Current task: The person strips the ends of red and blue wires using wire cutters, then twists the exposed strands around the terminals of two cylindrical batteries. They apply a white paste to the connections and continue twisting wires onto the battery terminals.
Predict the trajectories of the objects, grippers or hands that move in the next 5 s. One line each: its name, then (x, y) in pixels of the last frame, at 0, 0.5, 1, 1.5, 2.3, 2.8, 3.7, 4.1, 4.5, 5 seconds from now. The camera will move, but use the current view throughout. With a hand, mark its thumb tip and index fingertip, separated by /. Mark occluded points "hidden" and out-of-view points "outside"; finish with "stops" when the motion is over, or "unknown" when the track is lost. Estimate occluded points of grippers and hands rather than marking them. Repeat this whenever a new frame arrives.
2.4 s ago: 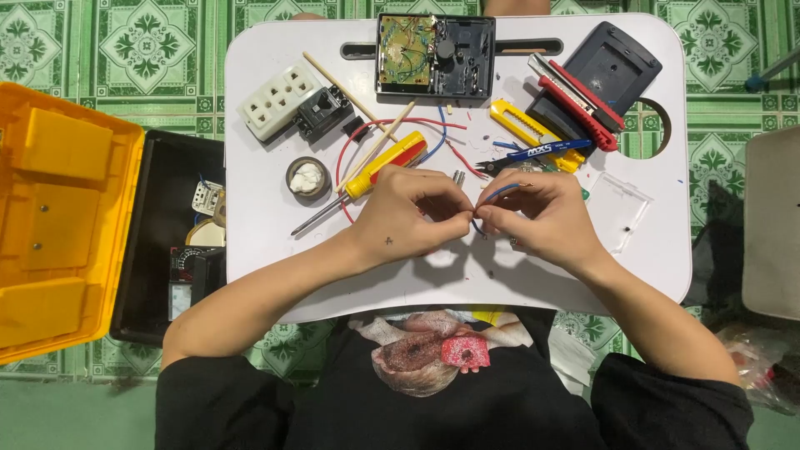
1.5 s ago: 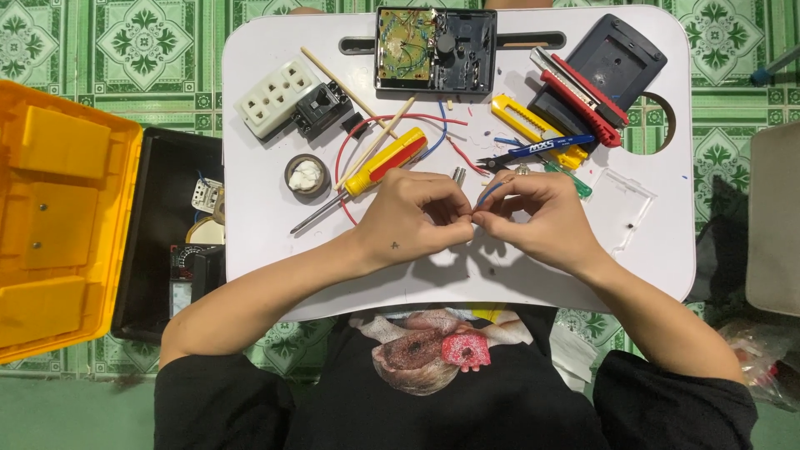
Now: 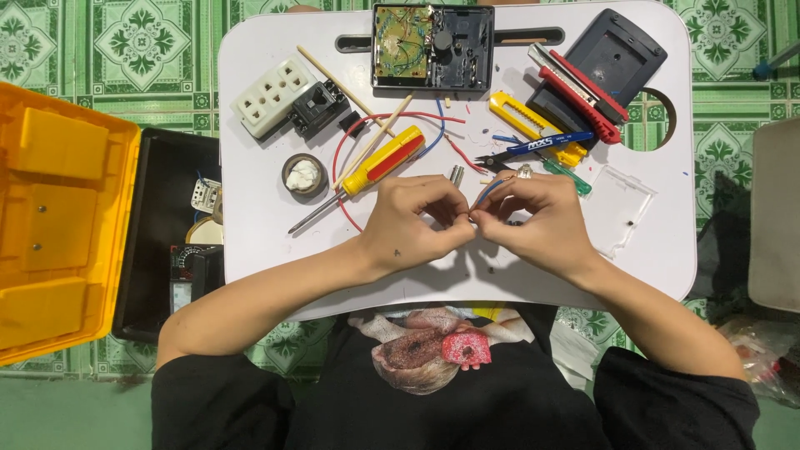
blue wire with stripped ends: (489, 189) (498, 181) (499, 184) (500, 180) (522, 164) (532, 175) (531, 189) (514, 154) (532, 166) (503, 159)
short blue wire piece: hidden hidden hidden (475, 212) (482, 191) (483, 197) (477, 193) (479, 189) (481, 191) (481, 184)
left hand: (469, 214)/(460, 221) (475, 210)/(478, 205) (473, 209)/(473, 213) (475, 202)/(473, 204) (477, 193)/(481, 188) (477, 203)/(483, 202) (482, 205)/(484, 184) (479, 194)/(479, 185) (484, 196)/(489, 178) (478, 191)/(481, 184)
right hand: (475, 216)/(482, 213) (485, 210)/(491, 209) (487, 212)/(494, 211) (487, 211)/(494, 209) (495, 192)/(503, 186) (495, 191)/(506, 182) (489, 186)/(514, 193) (497, 189)/(544, 202) (498, 195)/(552, 197) (486, 198)/(527, 189)

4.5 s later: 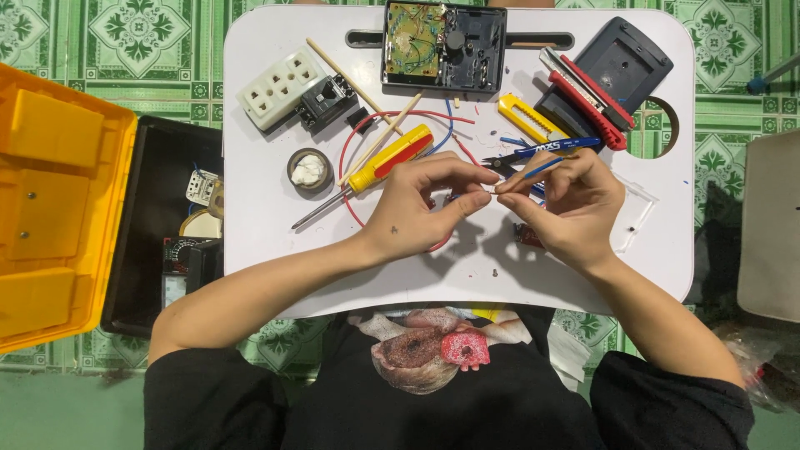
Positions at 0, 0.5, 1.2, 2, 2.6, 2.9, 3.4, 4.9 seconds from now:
blue wire with stripped ends: (538, 169) (509, 161) (515, 174) (469, 219) (482, 230) (472, 217) (508, 153) (514, 148)
short blue wire piece: (488, 191) (487, 184) (489, 183) (489, 178) (483, 175) (480, 161) (489, 186) (489, 184)
left hand: (490, 196)/(496, 179) (484, 191)/(487, 185) (484, 189)/(486, 182) (484, 185)/(487, 180) (481, 185)/(483, 185) (475, 173)/(483, 167) (483, 199)/(485, 184) (480, 185)/(485, 191)
right hand: (503, 196)/(556, 200) (491, 199)/(532, 191) (499, 188)/(531, 160) (486, 198)/(519, 164) (488, 193)/(517, 171) (486, 197)/(505, 155) (502, 182)/(528, 144) (496, 195)/(543, 137)

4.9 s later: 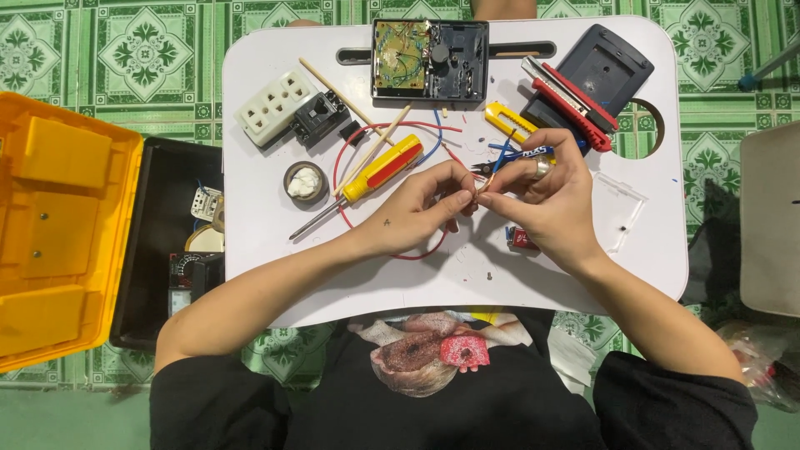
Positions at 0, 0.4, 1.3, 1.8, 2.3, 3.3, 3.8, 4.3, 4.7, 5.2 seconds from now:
blue-handled wire cutters: (518, 157) (518, 157) (518, 157) (518, 157) (518, 157) (496, 195) (495, 200) (488, 204) (482, 202) (484, 198)
blue wire with stripped ends: (501, 155) (501, 160) (459, 215) (501, 158) (494, 149) (507, 135) (507, 166) (520, 191) (524, 186) (523, 185)
short blue wire piece: (478, 191) (479, 188) (473, 176) (475, 187) (462, 150) (457, 155) (454, 167) (460, 179) (464, 181) (466, 177)
left hand: (468, 193)/(475, 198) (471, 195)/(474, 189) (463, 188)/(467, 188) (468, 197)/(469, 187) (449, 164)/(446, 161) (446, 160)/(438, 163) (444, 161)/(441, 170) (448, 171)/(444, 191) (456, 177)/(445, 201) (458, 180)/(448, 196)
right hand: (485, 201)/(528, 144) (485, 203)/(525, 143) (477, 201)/(503, 144) (490, 186)/(526, 132) (561, 139)/(559, 121) (498, 201)/(485, 174) (498, 199)/(486, 176) (495, 200)/(481, 177) (495, 203)/(484, 190) (489, 194)/(494, 201)

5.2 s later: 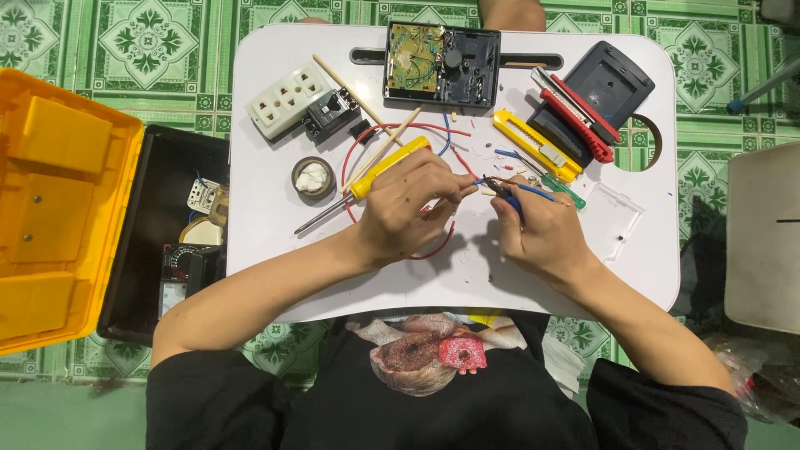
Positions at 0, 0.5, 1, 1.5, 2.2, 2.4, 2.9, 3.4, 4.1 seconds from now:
blue-handled wire cutters: (508, 200) (515, 189) (542, 191) (555, 192) (552, 192) (544, 197) (529, 202) (525, 200) (522, 199)
short blue wire piece: (479, 181) (468, 166) (464, 161) (467, 167) (498, 179) (494, 174) (483, 160) (490, 181) (487, 181)
left hand: (470, 183)/(461, 198) (463, 163)/(454, 168) (459, 162)/(448, 153) (463, 165)/(448, 151) (491, 196)/(484, 165) (488, 196)/(487, 182) (476, 178)/(476, 167) (483, 186)/(486, 178) (480, 187)/(483, 180)
right hand: (497, 199)/(500, 207) (499, 188)/(502, 168) (521, 207)/(541, 177) (500, 198)/(510, 173) (489, 202)/(506, 197) (484, 205)/(500, 202) (500, 194)/(498, 178) (501, 195)/(505, 170) (496, 198)/(505, 183)

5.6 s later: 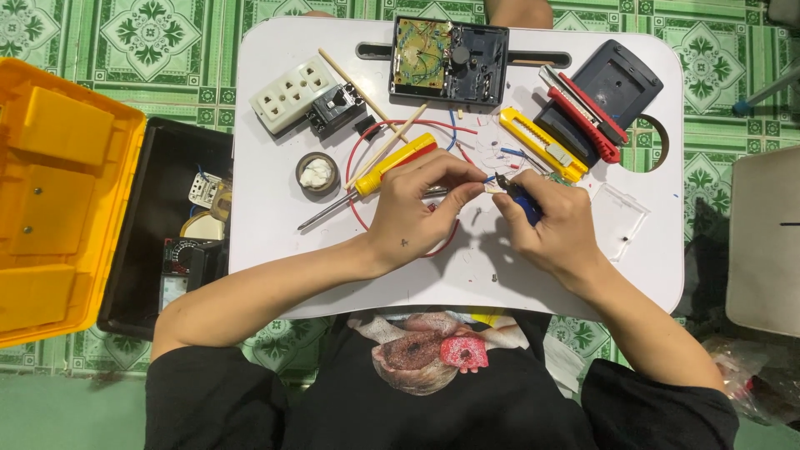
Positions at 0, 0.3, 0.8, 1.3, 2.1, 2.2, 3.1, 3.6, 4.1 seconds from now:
blue-handled wire cutters: (522, 200) (520, 197) (518, 200) (524, 201) (547, 191) (541, 198) (545, 203) stops
left hand: (480, 183)/(484, 177) (478, 181)/(482, 176) (474, 182)/(479, 177) (478, 185)/(484, 182) (473, 181)/(476, 172) (475, 182)/(477, 173) (482, 180)/(495, 170) (475, 174)/(485, 168) (465, 161)/(477, 160)
right hand: (495, 192)/(510, 195) (497, 189)/(517, 188) (489, 197)/(500, 184) (497, 198)/(514, 180) (517, 197)/(534, 164) (501, 211)/(530, 161) (541, 165)/(544, 165) (530, 173)/(529, 174) (497, 198)/(499, 195)

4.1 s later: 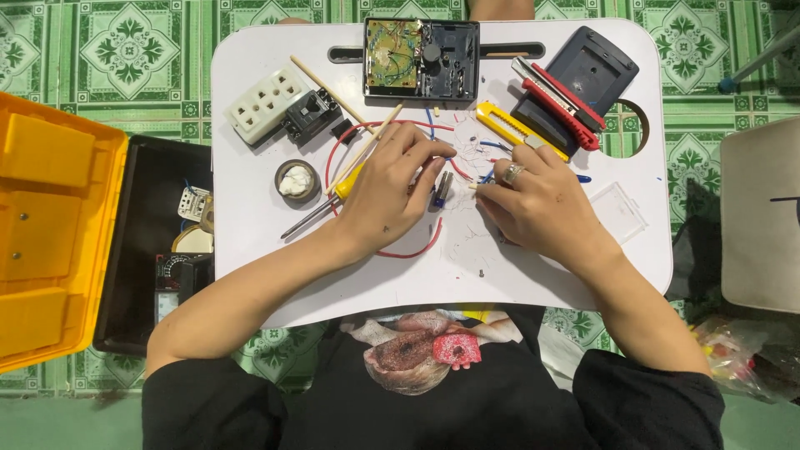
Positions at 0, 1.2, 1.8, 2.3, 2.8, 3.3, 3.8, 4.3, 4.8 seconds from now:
blue wire with stripped ends: hidden (538, 145) (534, 149) (533, 151) (532, 150) (531, 152) (527, 155) stops
left hand: (439, 157)/(452, 155) (439, 153)/(459, 146) (446, 159)/(464, 151) (447, 160)/(465, 152) (447, 160)/(465, 152) (447, 162)/(465, 153) stops
right hand: (477, 192)/(480, 189) (564, 143)/(562, 136) (561, 147)/(560, 139) (561, 149)/(557, 141) (562, 150)/(558, 140) (559, 150)/(557, 141) (554, 154)/(552, 145) (554, 155)/(551, 147) (551, 157)/(547, 150)

